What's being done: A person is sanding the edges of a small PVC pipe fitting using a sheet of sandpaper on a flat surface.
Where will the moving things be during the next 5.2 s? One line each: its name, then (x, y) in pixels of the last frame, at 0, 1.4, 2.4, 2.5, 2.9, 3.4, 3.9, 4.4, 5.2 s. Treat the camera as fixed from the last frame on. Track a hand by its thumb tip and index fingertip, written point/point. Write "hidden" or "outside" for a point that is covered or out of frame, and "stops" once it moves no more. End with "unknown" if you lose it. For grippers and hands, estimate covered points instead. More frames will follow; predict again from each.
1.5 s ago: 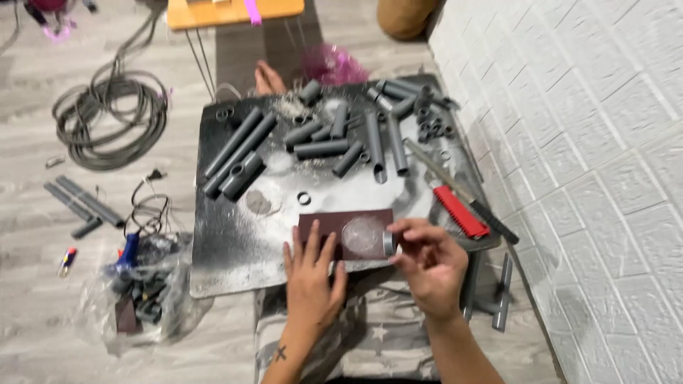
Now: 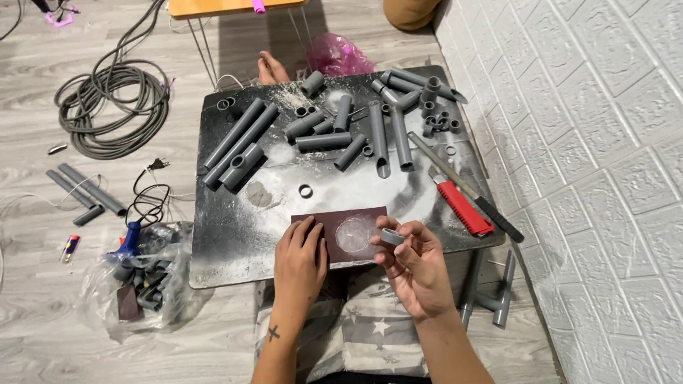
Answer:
small gray PVC ring: (392, 237) (354, 250) (350, 232) stops
maroon sandpaper sheet: (339, 235) (328, 221) (340, 232) stops
left hand: (321, 242)/(318, 225) (345, 249)/(345, 242) (345, 251)/(320, 222) (349, 254)/(322, 222) (349, 255)/(323, 219) (342, 256)/(324, 220) stops
right hand: (400, 247)/(400, 235) (368, 253)/(364, 249) (351, 238)/(348, 227) (347, 238)/(344, 229) (358, 240)/(347, 237) (353, 242)/(342, 237) (354, 238)/(343, 233) (356, 238)/(346, 232) (357, 235)/(358, 201)

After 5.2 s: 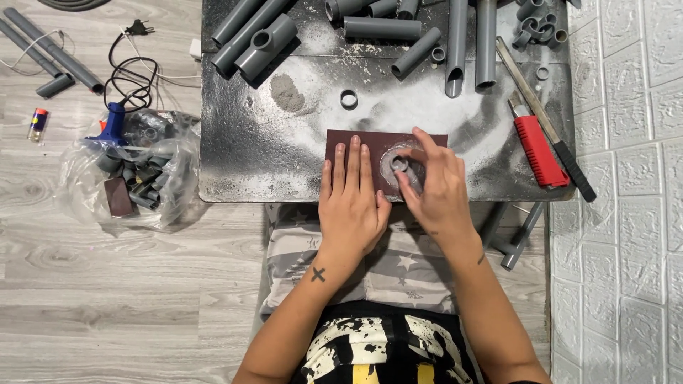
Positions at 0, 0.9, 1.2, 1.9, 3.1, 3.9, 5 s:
small gray PVC ring: (399, 165) (400, 168) (397, 173) (400, 170) (385, 175) (384, 167) (399, 152)
right hand: (399, 168)/(416, 127) (400, 176)/(407, 133) (395, 178)/(399, 142) (396, 176)/(405, 145) (382, 181)/(387, 157) (380, 172)/(388, 146) (392, 156)/(408, 127)

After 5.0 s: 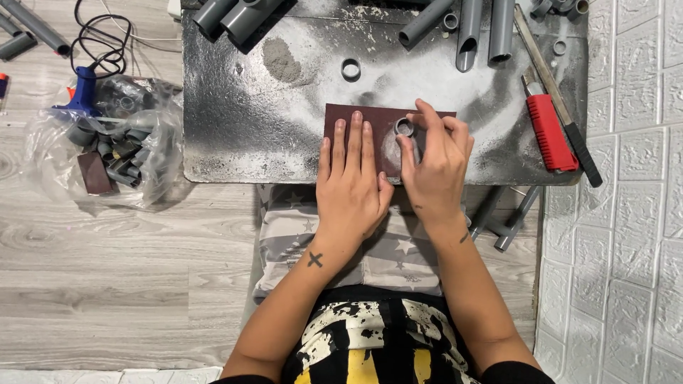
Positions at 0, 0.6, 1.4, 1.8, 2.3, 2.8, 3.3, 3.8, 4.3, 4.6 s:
small gray PVC ring: (404, 128) (413, 125) (412, 129) (400, 126) (414, 125) (420, 119) (405, 128) (415, 127) (406, 133) (403, 146)
right hand: (397, 132)/(417, 99) (409, 132)/(412, 116) (411, 137)/(417, 118) (397, 136)/(393, 131) (414, 135)/(408, 131) (421, 125)/(417, 115) (408, 134)/(399, 128) (415, 136)/(412, 125) (405, 140)/(404, 126) (402, 151)/(403, 136)

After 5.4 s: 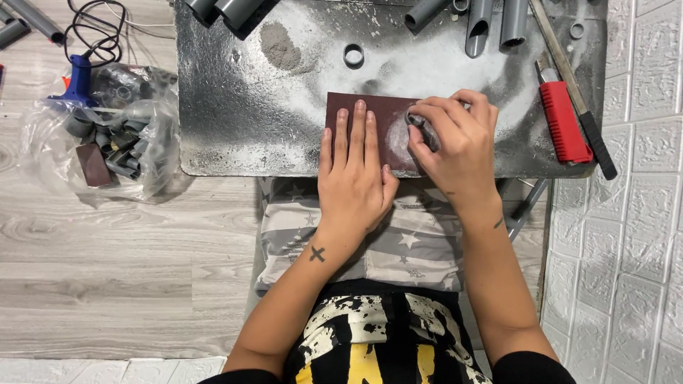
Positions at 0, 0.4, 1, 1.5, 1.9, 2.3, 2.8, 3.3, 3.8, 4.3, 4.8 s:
small gray PVC ring: (415, 117) (436, 112) (419, 119) (417, 122) (409, 124) (416, 116) (417, 119) (416, 127) (415, 132) (401, 136) (403, 146)
right hand: (412, 125)/(412, 110) (438, 120)/(435, 109) (421, 126)/(418, 116) (413, 131)/(418, 125) (406, 129)/(409, 120) (411, 124)/(411, 118) (415, 127)/(423, 97) (416, 135)/(420, 108) (415, 140)/(418, 115) (397, 143)/(403, 126) (400, 151)/(396, 131)

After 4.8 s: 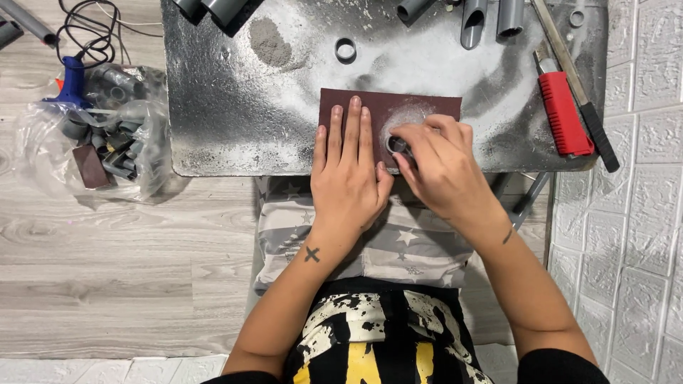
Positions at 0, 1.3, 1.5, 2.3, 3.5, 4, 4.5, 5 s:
small gray PVC ring: (398, 143) (409, 133) (415, 133) (411, 133) (417, 126) (414, 142) (406, 140) (399, 130)
right hand: (395, 147)/(391, 127) (404, 138)/(403, 129) (413, 139)/(412, 128) (410, 143)/(413, 120) (418, 134)/(421, 113) (410, 151)/(414, 130) (401, 151)/(406, 130) (399, 139)/(399, 119)

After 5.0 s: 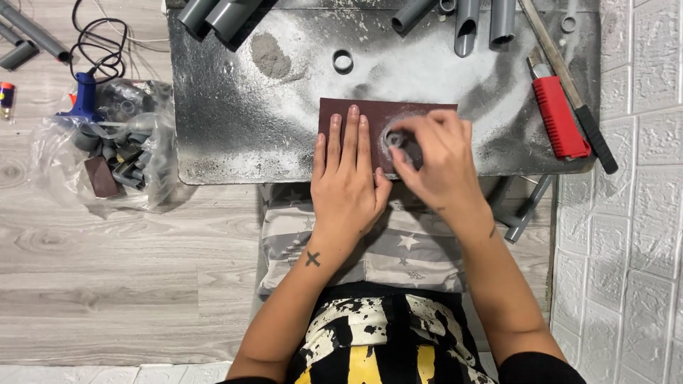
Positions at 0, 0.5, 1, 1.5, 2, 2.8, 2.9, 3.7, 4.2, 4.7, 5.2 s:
small gray PVC ring: (396, 139) (433, 115) (422, 123) (422, 140) (444, 125) (413, 160) (429, 149) (428, 155) (430, 143) (431, 147) (452, 132)
right hand: (397, 147)/(396, 129) (438, 123)/(443, 109) (427, 127)/(418, 113) (427, 142)/(421, 132) (448, 133)/(450, 121) (413, 167)/(408, 163) (428, 157)/(421, 156) (434, 165)/(428, 160) (438, 149)/(436, 149) (441, 151)/(440, 152) (456, 141)/(460, 143)

